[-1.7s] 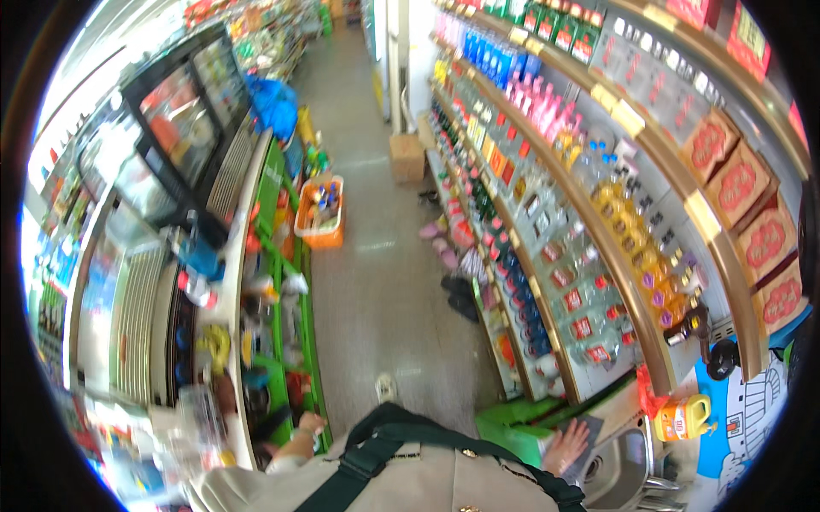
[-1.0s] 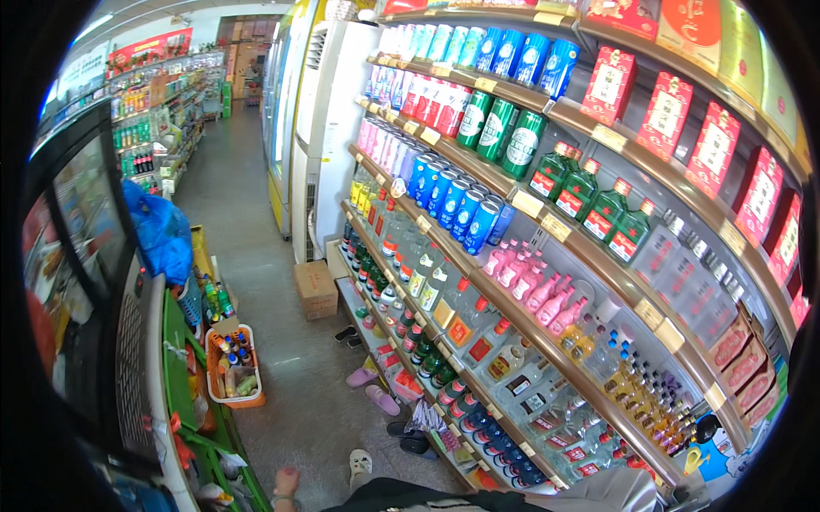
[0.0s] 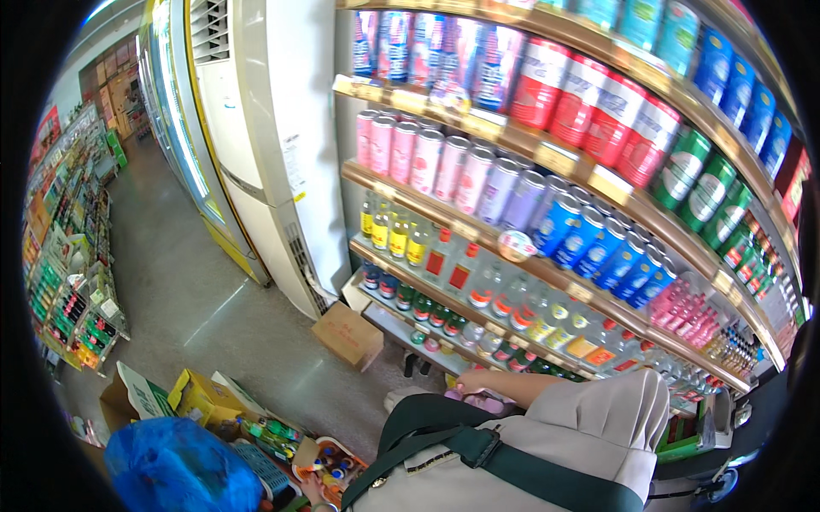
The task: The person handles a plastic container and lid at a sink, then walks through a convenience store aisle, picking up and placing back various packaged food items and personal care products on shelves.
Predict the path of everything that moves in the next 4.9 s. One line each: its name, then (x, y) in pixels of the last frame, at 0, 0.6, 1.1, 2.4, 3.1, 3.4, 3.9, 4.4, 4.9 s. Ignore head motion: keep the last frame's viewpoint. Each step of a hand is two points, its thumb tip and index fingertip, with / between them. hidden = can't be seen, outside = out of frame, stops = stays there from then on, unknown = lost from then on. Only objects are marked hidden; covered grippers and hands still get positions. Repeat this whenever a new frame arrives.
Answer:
left hand: (315, 474)/(314, 477) (252, 401)/(254, 407) (168, 322)/(170, 328) (125, 401)/(130, 403) (110, 415)/(113, 415) (98, 441)/(100, 441) unknown
right hand: (457, 395)/(459, 391) (277, 310)/(277, 309) (257, 277)/(262, 280) (138, 275)/(141, 277) (72, 352)/(73, 354) (68, 362)/(71, 363) unknown

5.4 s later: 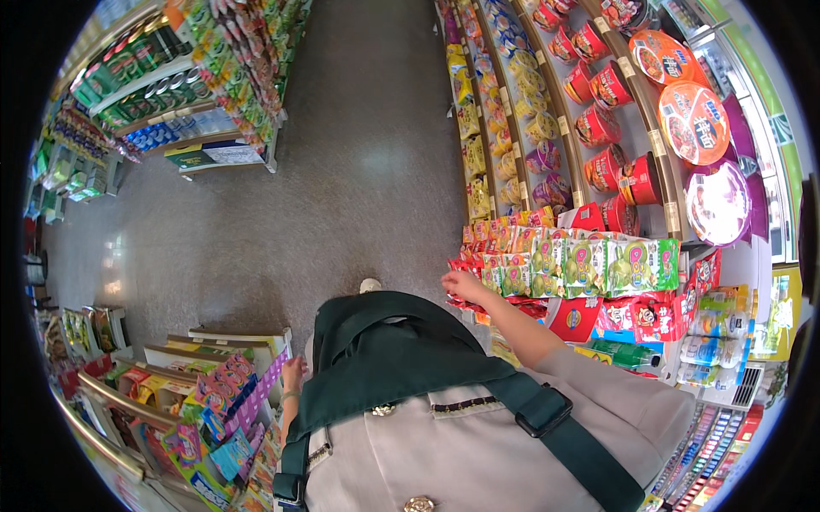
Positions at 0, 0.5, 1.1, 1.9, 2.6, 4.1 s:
red instant noodle packet: hidden hidden (479, 44) (479, 44) (484, 48) (430, 26)
left hand: (301, 355)/(304, 359) (278, 263)/(279, 270) (303, 113)/(302, 121) (305, 109)/(304, 118) (305, 108)/(305, 117) (420, 27)/(421, 32)
right hand: (443, 288)/(442, 287) (451, 251)/(453, 255) (449, 166)/(449, 171) (476, 56)/(492, 53) (483, 52)/(498, 56) (445, 35)/(446, 40)

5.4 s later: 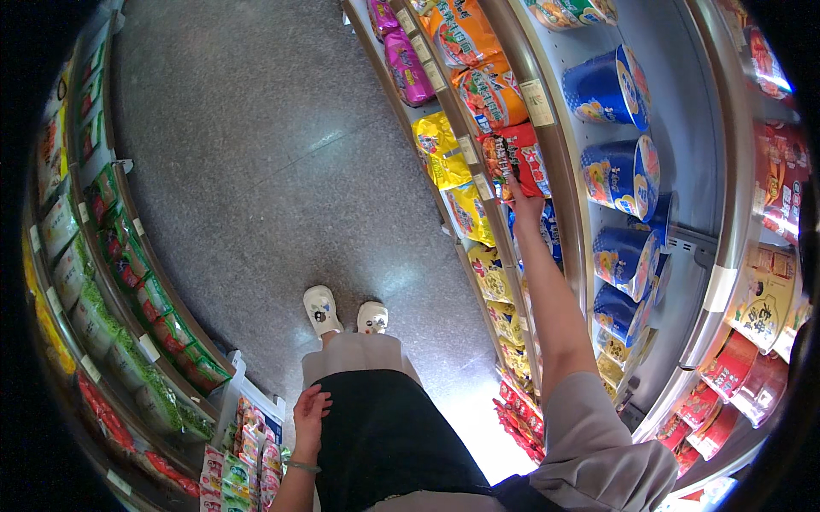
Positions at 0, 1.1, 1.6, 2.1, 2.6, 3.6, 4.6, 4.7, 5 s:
red instant noodle packet: (515, 160) (521, 179) hidden hidden hidden hidden hidden hidden hidden
left hand: (322, 396)/(321, 388) (168, 359)/(168, 345) (63, 185)/(77, 187) unknown
right hand: (509, 177)/(518, 168) (426, 307)/(425, 285) (386, 98)/(398, 108) outside outside unknown

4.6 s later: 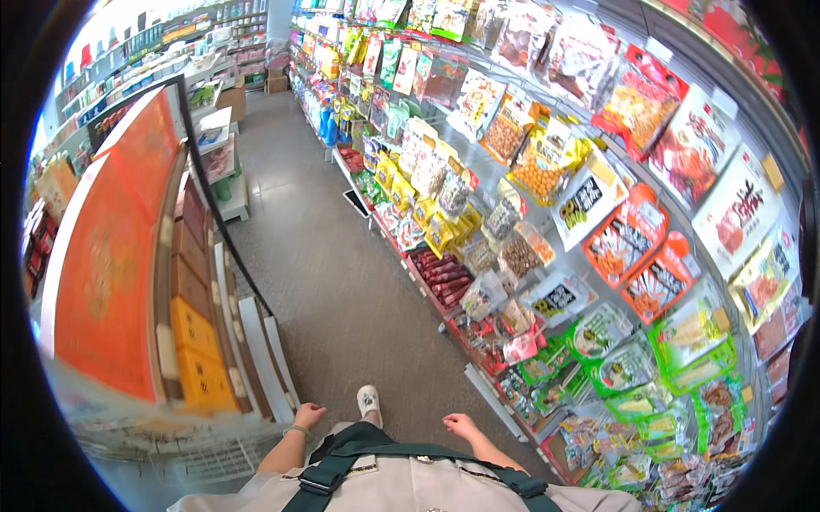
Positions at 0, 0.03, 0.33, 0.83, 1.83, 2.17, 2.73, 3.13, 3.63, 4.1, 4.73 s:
pink and teal dried sweet potato pouch: (439, 79) (439, 79) (439, 79) (439, 79) (433, 82) (425, 81) (446, 92) (450, 89) (453, 89) (448, 80) (448, 80)
left hand: (326, 414)/(319, 414) (327, 406)/(320, 407) (320, 358)/(314, 362) (316, 315)/(313, 320) (287, 209)/(285, 215) (294, 207)/(292, 213) (308, 201)/(305, 206) (312, 200)/(308, 204) (314, 200)/(310, 205) (312, 202)/(308, 207) (299, 207)/(295, 212)
right hand: (444, 427)/(444, 426) (442, 419)/(441, 419) (459, 375)/(458, 377) (423, 236)/(423, 235) (437, 66)/(442, 65) (433, 66)/(439, 65) (460, 77)/(463, 79) (465, 76)/(467, 78) (468, 79)/(471, 81) (424, 85)/(428, 72) (457, 76)/(469, 71)

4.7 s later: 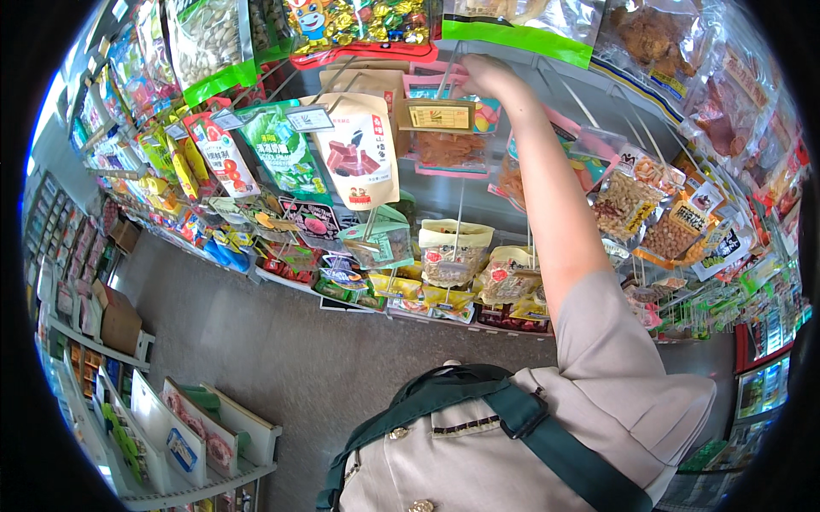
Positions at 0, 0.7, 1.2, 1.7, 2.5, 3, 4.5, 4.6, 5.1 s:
pink and teal dried sweet potato pouch: (451, 131) (454, 147) (446, 154) stops
pink and teal dried sweet potato pouch: (439, 69) (453, 84) hidden hidden hidden hidden hidden hidden hidden
left hand: (361, 424)/(359, 427) (360, 424)/(359, 426) (367, 387)/(364, 390) (342, 425)/(342, 428) (350, 442)/(347, 443) (350, 424)/(348, 425) (396, 450)/(390, 451) (396, 450)/(391, 451) (371, 455)/(371, 457)
right hand: (456, 98)/(464, 73) (462, 90)/(453, 82) (466, 105)/(456, 85) (468, 384)/(463, 376) (584, 335)/(590, 326) (626, 242)/(632, 232) (621, 276)/(620, 266) (611, 300)/(607, 290) (490, 379)/(487, 375)

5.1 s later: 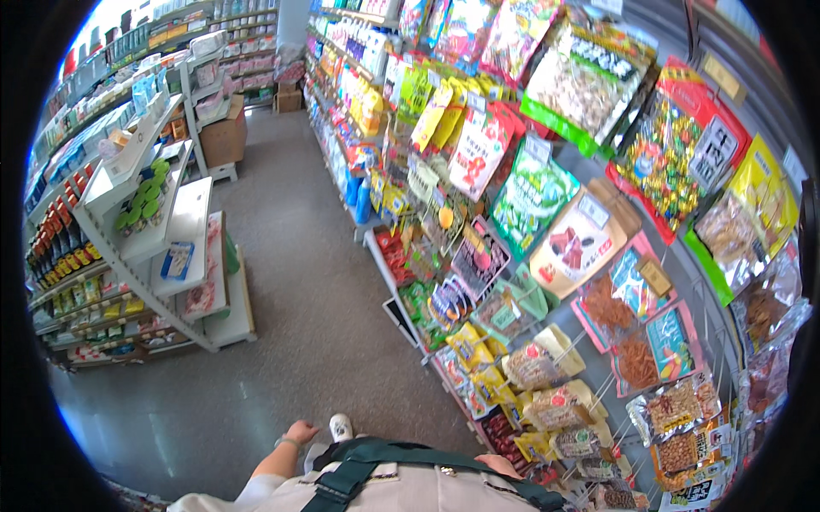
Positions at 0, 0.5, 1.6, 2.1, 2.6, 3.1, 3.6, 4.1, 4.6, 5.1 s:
left hand: (319, 430)/(314, 430) (284, 435)/(282, 440) (263, 336)/(262, 341) (258, 288)/(256, 295) (244, 286)/(242, 297) (246, 283)/(244, 292) (259, 233)/(255, 240) (251, 192)/(249, 198) (257, 159)/(255, 165) (293, 132)/(291, 136)
right hand: (476, 466)/(474, 462) (431, 406)/(431, 402) (426, 142)/(430, 118) (433, 140)/(440, 121) (412, 151)/(412, 132) (336, 194)/(339, 191) (350, 164)/(352, 164) (319, 116)/(319, 115) (318, 90)/(319, 89) (334, 84)/(336, 84)

